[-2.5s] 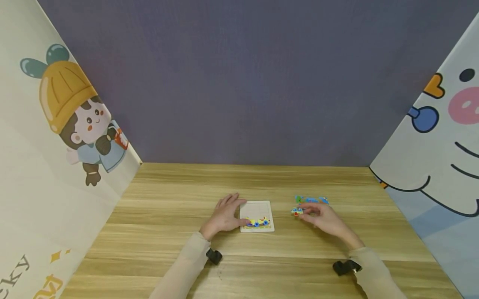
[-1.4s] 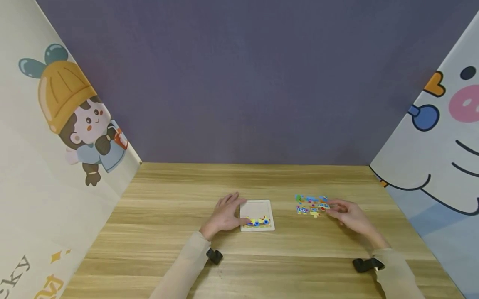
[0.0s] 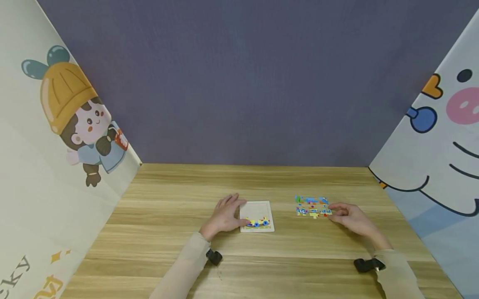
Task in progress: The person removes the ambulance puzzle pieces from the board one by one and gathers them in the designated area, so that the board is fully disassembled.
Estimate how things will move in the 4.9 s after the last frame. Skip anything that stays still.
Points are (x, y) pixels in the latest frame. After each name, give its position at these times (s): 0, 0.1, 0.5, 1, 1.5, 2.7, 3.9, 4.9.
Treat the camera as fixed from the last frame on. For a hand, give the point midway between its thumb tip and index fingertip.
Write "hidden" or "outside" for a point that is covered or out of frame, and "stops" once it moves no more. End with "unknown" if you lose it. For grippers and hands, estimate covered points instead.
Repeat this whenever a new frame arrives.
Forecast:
right hand: (333, 215) (333, 215) (331, 214) (323, 213) (310, 212) (279, 216) (253, 224) (250, 227)

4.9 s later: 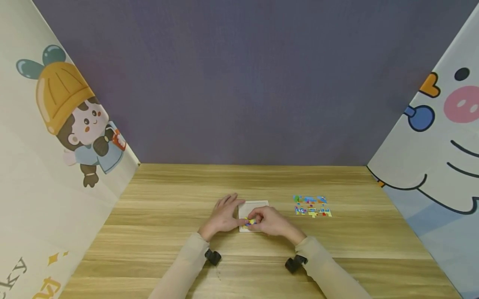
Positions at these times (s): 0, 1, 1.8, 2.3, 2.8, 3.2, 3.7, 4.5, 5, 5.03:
yellow corner puzzle piece with blue stripe: (247, 224) (247, 223) (248, 222) (248, 221) (246, 221) (247, 221) (249, 221) (260, 221) (268, 222) (269, 222)
right hand: (249, 226) (250, 227) (250, 227) (250, 227) (249, 226) (250, 224) (253, 224) (264, 222) (272, 223) (273, 223)

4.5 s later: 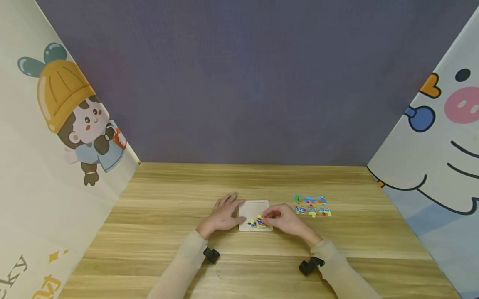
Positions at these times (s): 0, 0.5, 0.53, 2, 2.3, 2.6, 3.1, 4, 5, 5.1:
yellow corner puzzle piece with blue stripe: (260, 220) (268, 221) (269, 221) (303, 225) (303, 225) (302, 225) (302, 222) (301, 222) hidden hidden
right hand: (264, 221) (272, 222) (273, 222) (308, 226) (308, 226) (307, 227) (308, 226) (304, 221) (272, 223) (270, 223)

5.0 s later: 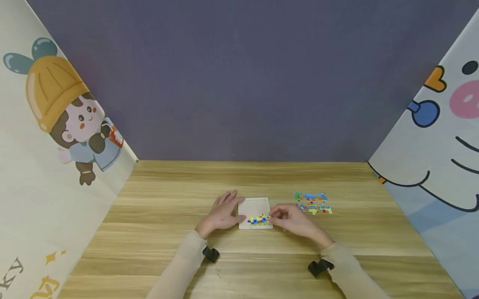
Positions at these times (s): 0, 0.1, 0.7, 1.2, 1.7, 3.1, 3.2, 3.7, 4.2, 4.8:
right hand: (272, 222) (269, 221) (258, 222) (256, 220) (255, 222) (256, 223) (256, 223) (257, 222) stops

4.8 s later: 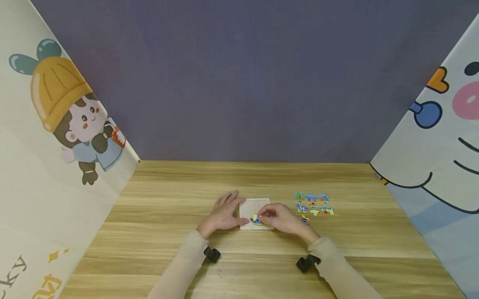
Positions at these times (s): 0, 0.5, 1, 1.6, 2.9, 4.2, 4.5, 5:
yellow edge puzzle piece with blue wheel: (256, 219) (259, 219) (262, 220) (271, 221) (295, 222) (318, 220) stops
right hand: (260, 220) (263, 218) (268, 221) (278, 222) (303, 223) (327, 221) stops

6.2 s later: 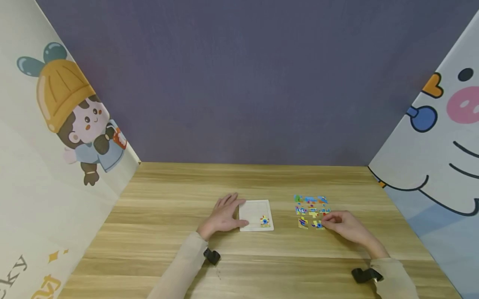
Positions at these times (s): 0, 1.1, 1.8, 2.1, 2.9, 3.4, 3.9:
right hand: (325, 225) (309, 222) (294, 221) (287, 221) (265, 223) stops

